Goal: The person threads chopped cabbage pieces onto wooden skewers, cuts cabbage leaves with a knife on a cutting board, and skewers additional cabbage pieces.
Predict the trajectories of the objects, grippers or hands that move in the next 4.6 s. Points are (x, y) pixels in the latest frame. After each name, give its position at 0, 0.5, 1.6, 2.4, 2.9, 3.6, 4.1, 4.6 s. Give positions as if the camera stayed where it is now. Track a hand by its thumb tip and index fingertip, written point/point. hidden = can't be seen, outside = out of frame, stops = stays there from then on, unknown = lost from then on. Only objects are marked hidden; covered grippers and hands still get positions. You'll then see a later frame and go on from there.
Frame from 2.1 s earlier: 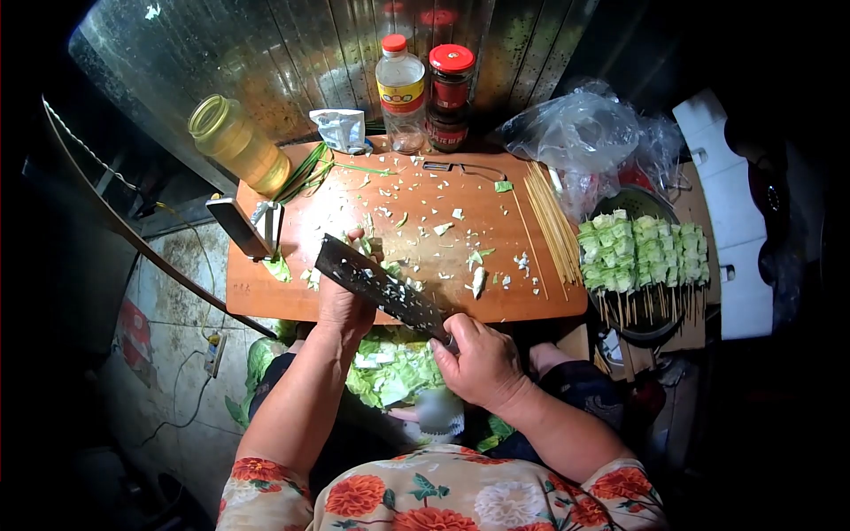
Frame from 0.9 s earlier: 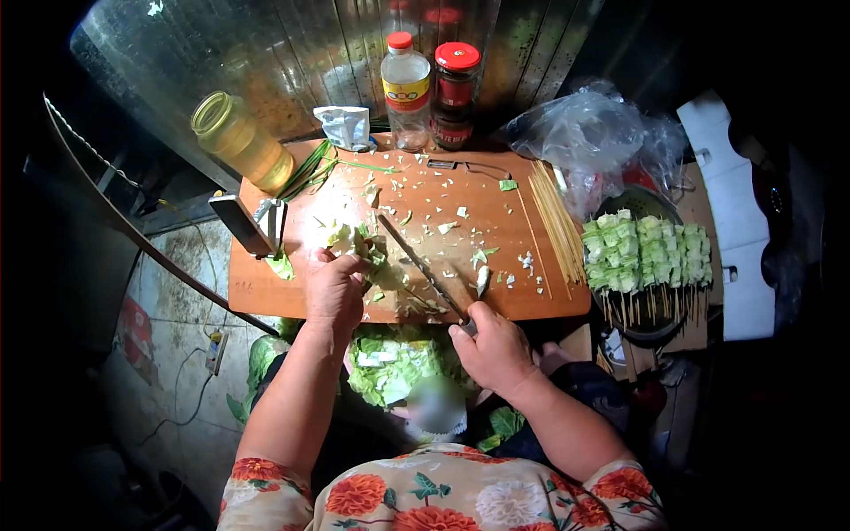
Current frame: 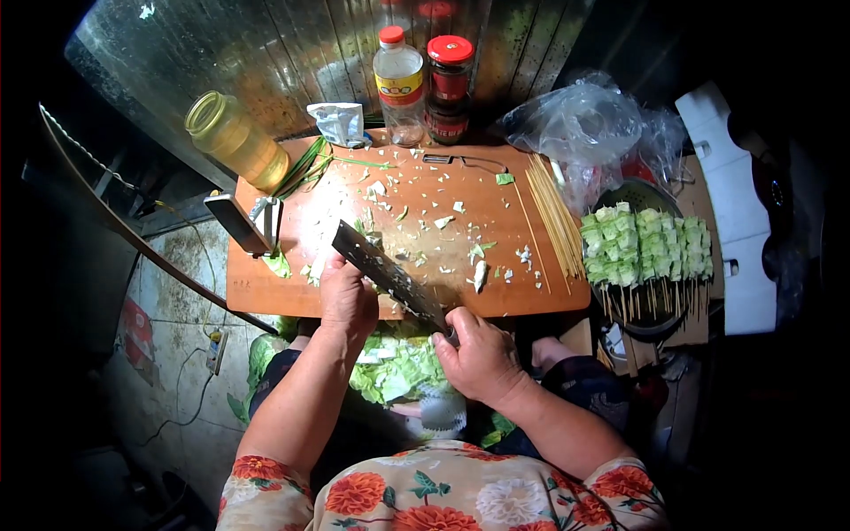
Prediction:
cleaver with wooden handle: (392, 277) (429, 260) (456, 261) (478, 254) (478, 254) (478, 254) (470, 254) (454, 259)
full skewer of cabbage pieces: (376, 255) (370, 260) (363, 257) (437, 256) (650, 244) stops
large cabbage wedge: hidden hidden hidden (347, 264) (347, 264) (347, 264) (336, 259) (407, 277)
left hand: (371, 255)/(361, 239) (346, 252)/(338, 230) (337, 242)/(330, 220) (418, 258)/(404, 242) (418, 263)/(418, 252) (346, 234)/(335, 214) (335, 261)/(315, 248) (398, 274)/(380, 259)
right hand: (439, 338)/(453, 323) (456, 317)/(471, 306) (493, 312)/(498, 299) (476, 321)/(481, 318) (650, 290)/(651, 291) (567, 312)/(573, 298) (505, 315)/(512, 294) (474, 320)/(486, 296)

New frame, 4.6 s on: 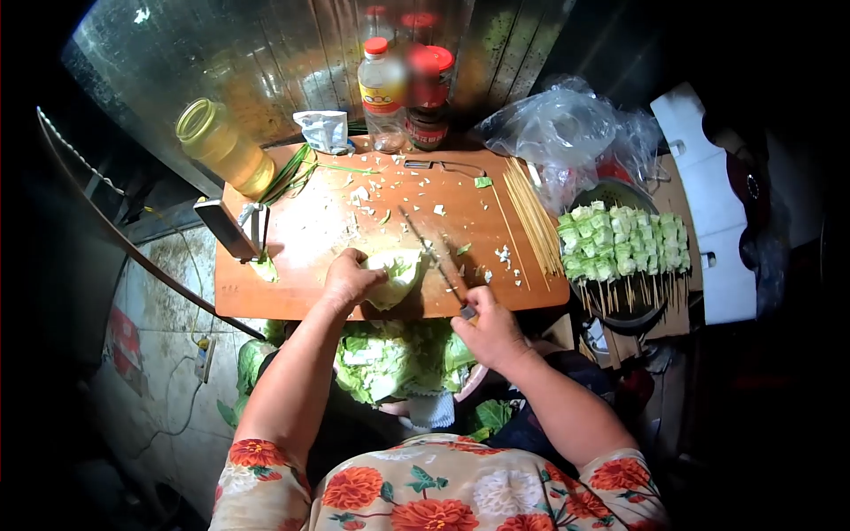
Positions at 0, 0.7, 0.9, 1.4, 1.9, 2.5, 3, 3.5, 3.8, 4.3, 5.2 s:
cleaver with wooden handle: (436, 259) (425, 266) (426, 264) (438, 256) (413, 265) (414, 268) (403, 264) (432, 236) (428, 258) (429, 261) (419, 270)
large cabbage wedge: (392, 276) (403, 267) (404, 267) (393, 273) (393, 269) (393, 267) (393, 267) (344, 258) stops
left hand: (382, 276)/(364, 262) (388, 266)/(381, 251) (391, 264)/(382, 250) (379, 275)/(370, 256) (383, 269)/(372, 254) (382, 268)/(373, 253) (379, 270)/(373, 253) (389, 257)/(397, 237) (400, 268)/(403, 256) (403, 272)/(401, 258) (401, 271)/(398, 266)
right hand: (457, 316)/(468, 293) (448, 322)/(457, 303) (451, 313)/(460, 308) (452, 301)/(463, 292) (444, 324)/(452, 306) (446, 323)/(456, 316) (429, 310)/(439, 299) (443, 300)/(450, 292) (444, 321)/(453, 310) stops

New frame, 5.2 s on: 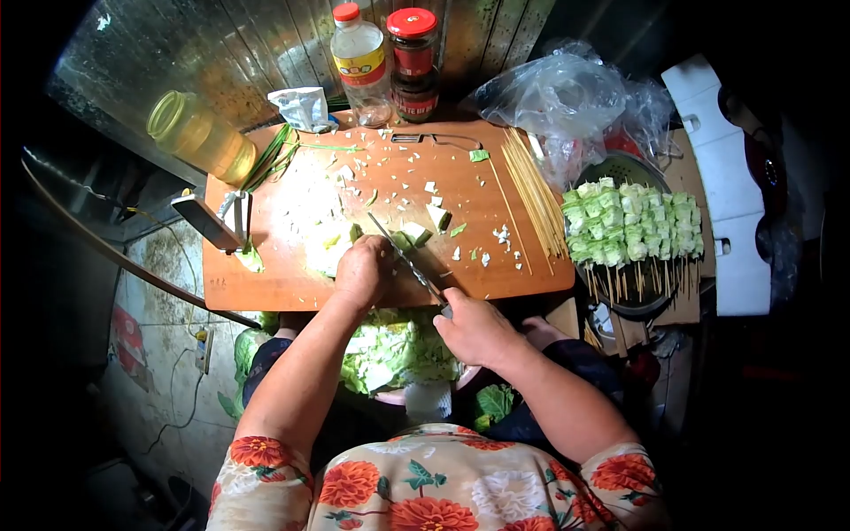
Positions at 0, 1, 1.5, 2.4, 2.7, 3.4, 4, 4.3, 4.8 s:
cleaver with wooden handle: (405, 259) (421, 220) (386, 245) (367, 266) (362, 260) (355, 252) (395, 254) (387, 265) (393, 265)
large cabbage wedge: (328, 248) (328, 248) (343, 250) (355, 253) (352, 253) (309, 255) stops
left hand: (389, 258)/(386, 251) (393, 237)/(393, 212) (331, 255)/(322, 239) (352, 255)/(331, 247) (350, 257)/(331, 247) (305, 248)/(293, 235) (381, 266)/(376, 248) (384, 269)/(375, 248) (385, 269)/(380, 258)
right hand: (440, 316)/(450, 302) (438, 282)/(451, 280) (415, 321)/(428, 298) (408, 334)/(419, 318) (404, 322)/(414, 306) (391, 307)/(400, 293) (422, 322)/(433, 311) (426, 333)/(437, 307) (432, 325)/(442, 308)

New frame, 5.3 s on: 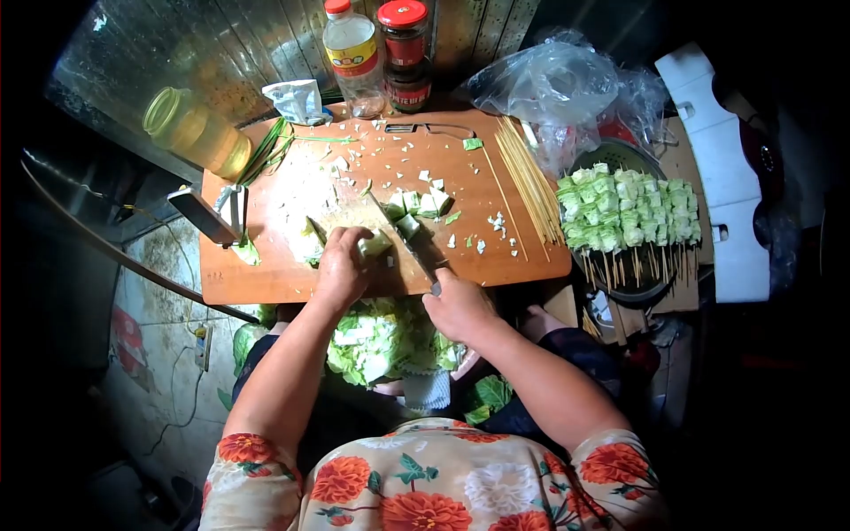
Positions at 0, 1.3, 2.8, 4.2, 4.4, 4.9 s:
cleaver with wooden handle: (404, 242) (384, 236) (340, 269) (334, 258) (335, 252) (343, 244)
large cabbage wedge: (305, 242) (305, 242) (335, 271) (339, 268) (337, 265) (309, 263)
left hand: (374, 263)/(369, 245) (368, 242)/(358, 227) (328, 263)/(328, 279) (333, 261)/(325, 263) (331, 261)/(323, 264) (306, 254)/(306, 252)
right hand: (428, 298)/(438, 278) (410, 292)/(422, 284) (380, 333)/(389, 310) (372, 315)/(381, 297) (370, 308)/(380, 289) (384, 303)/(392, 279)

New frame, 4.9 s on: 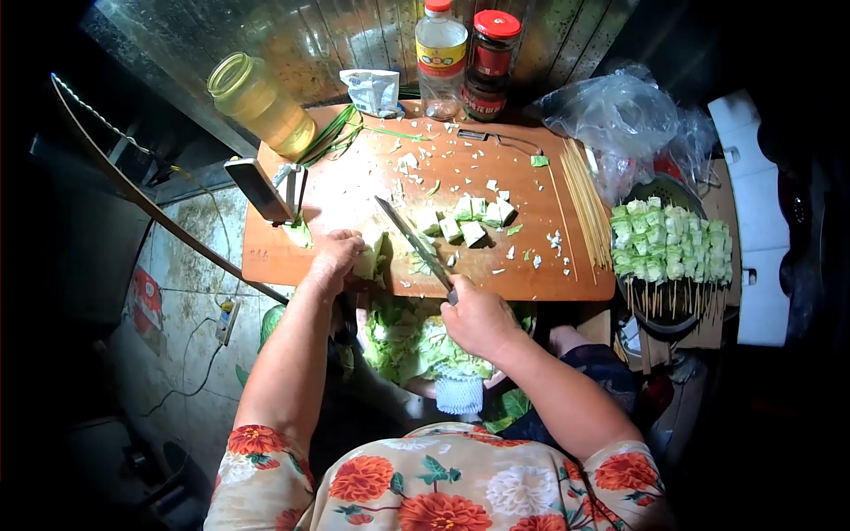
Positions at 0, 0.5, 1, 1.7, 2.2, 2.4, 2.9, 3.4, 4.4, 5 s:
cleaver with wooden handle: (413, 240) (433, 277) (412, 264) (397, 249) (401, 248) (401, 250) (397, 244) (387, 266) (385, 264) (432, 334)
large cabbage wedge: (368, 254) (382, 253) (386, 254) (381, 255) (376, 266) (377, 270) (379, 265) (381, 269) (379, 273) hidden
left hand: (365, 244)/(364, 242) (380, 241)/(379, 240) (388, 242)/(383, 242) (381, 240)/(377, 241) (371, 250)/(363, 256) (376, 257)/(373, 262) (376, 256)/(371, 260) (376, 255)/(368, 259) (381, 277)/(378, 270) (362, 230)/(365, 212)
right hand: (447, 303)/(455, 282) (477, 342)/(479, 322) (454, 331)/(458, 309) (434, 305)/(443, 295) (431, 304)/(440, 297) (439, 306)/(443, 300) (425, 299)/(432, 291) (428, 325)/(435, 315) (426, 320)/(430, 297) (483, 357)/(478, 344)

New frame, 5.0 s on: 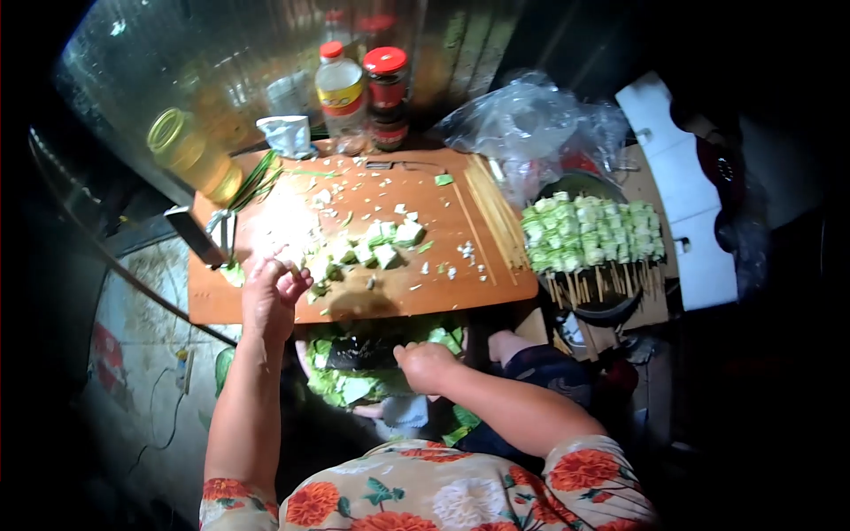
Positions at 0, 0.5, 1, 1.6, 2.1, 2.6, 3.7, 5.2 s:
thin wooden skewer: (475, 234) (469, 218) (407, 284) (337, 276) (337, 279) (348, 248) (349, 255) (325, 281)
chopped cabbage piece: (290, 263) (355, 249) (306, 233) (284, 223) (293, 221) (364, 263) (364, 271) (342, 298)
chopped cabbage piece: (319, 269) (319, 269) (319, 269) (319, 269) (319, 269) (319, 269) (321, 272) (293, 239)
left hand: (279, 261)/(282, 246) (348, 258)/(349, 236) (302, 245)/(304, 219) (281, 234)/(275, 211) (294, 236)/(283, 207) (362, 283)/(355, 256) (311, 285)/(310, 281) (292, 246)/(287, 228)
right hand: (414, 369)/(408, 357) (482, 254)/(489, 257) (419, 297)/(425, 300) (384, 325)/(374, 314) (370, 325)/(365, 319) (379, 296)/(375, 295) (381, 296)/(378, 303) (359, 320)/(362, 324)

